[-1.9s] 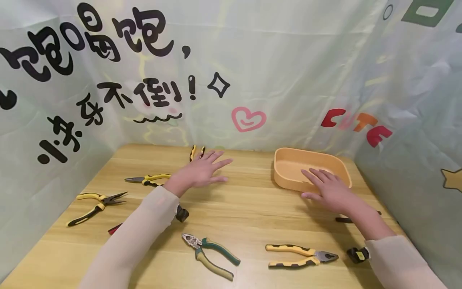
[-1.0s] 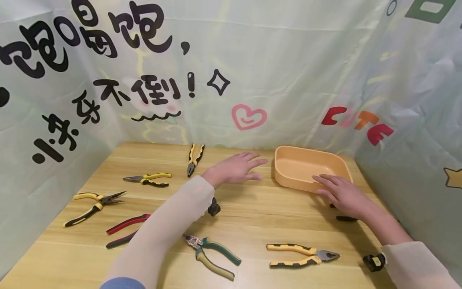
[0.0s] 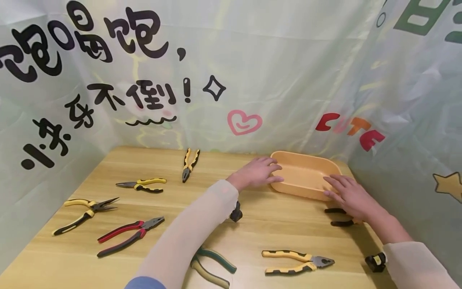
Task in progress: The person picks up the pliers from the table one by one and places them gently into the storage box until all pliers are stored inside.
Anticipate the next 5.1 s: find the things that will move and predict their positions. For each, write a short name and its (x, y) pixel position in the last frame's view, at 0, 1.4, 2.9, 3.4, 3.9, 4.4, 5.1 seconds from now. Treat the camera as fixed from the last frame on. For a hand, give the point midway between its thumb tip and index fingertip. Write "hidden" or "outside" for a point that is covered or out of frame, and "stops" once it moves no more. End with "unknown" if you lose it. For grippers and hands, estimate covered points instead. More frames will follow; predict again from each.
orange plastic storage box: (306, 175) (305, 175) (294, 176) (287, 177) (279, 177) (271, 179) (262, 182)
left hand: (287, 174) (286, 170) (274, 174) (267, 176) unknown
right hand: (331, 186) (338, 183) (327, 186) (319, 187) (311, 186) (304, 188) unknown

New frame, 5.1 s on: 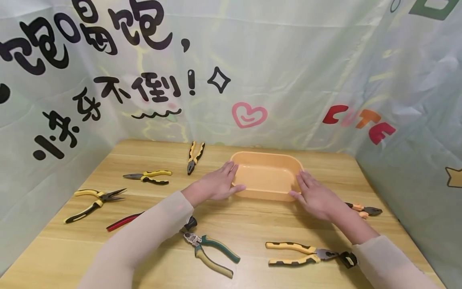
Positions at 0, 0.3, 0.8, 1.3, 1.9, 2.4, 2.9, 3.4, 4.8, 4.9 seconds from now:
orange plastic storage box: (267, 176) (263, 177) (256, 179) (249, 182) (243, 185) (242, 186) stops

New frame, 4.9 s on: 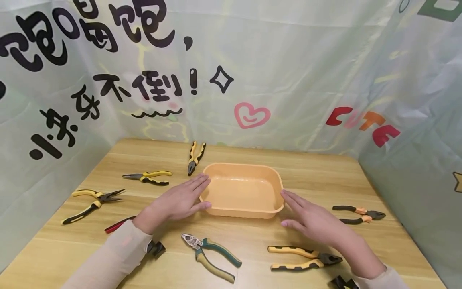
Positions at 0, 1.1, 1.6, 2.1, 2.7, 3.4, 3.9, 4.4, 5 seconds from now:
large yellow-and-black combination pliers: (305, 258) (305, 258) (305, 258) (305, 258) (305, 258) (304, 259) (305, 259) (299, 254) (296, 249)
right hand: (286, 207) (290, 234) (298, 250) (304, 260) (308, 263) (307, 262) (307, 263) (301, 259) (297, 254)

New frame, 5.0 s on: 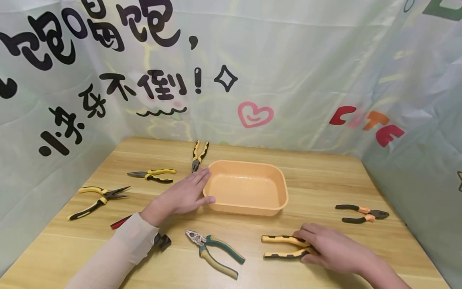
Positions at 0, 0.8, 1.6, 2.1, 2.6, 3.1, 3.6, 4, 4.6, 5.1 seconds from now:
large yellow-and-black combination pliers: (299, 246) (292, 234) (289, 221) (290, 216) (288, 211) (285, 205) (281, 199) (277, 189) (273, 182) (267, 178)
right hand: (300, 252) (293, 237) (289, 225) (291, 219) (289, 215) (286, 208) (282, 201) (279, 192) (273, 185) (268, 180)

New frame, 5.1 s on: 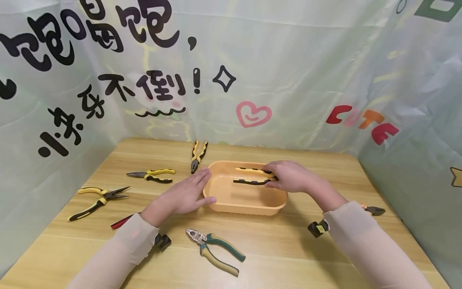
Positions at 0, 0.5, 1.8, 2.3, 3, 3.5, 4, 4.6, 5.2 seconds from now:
large yellow-and-black combination pliers: (266, 177) (260, 175) (246, 178) (242, 182) stops
right hand: (267, 178) (261, 177) (250, 181) (249, 185) (250, 186) (251, 183) (246, 181) (241, 180) (238, 192)

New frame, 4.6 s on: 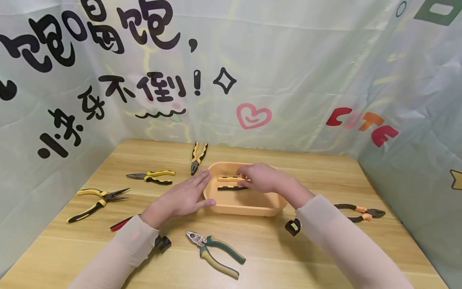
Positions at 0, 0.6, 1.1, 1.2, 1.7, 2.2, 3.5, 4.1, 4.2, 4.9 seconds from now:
right hand: (241, 182) (238, 194) (239, 206) (240, 207) (235, 222) (226, 236) (223, 259) (229, 254) stops

